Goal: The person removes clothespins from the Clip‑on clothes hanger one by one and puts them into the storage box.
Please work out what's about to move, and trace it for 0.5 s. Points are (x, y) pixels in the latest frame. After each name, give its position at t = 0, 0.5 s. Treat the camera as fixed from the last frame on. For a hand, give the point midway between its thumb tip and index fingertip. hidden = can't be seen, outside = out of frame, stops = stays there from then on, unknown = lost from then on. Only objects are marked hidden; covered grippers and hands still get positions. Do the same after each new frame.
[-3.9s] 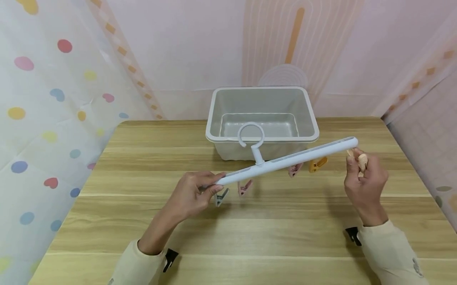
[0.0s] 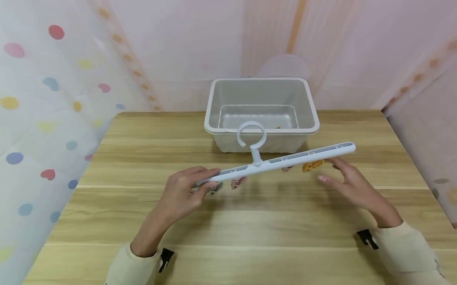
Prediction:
right hand: (306, 163) (299, 169)

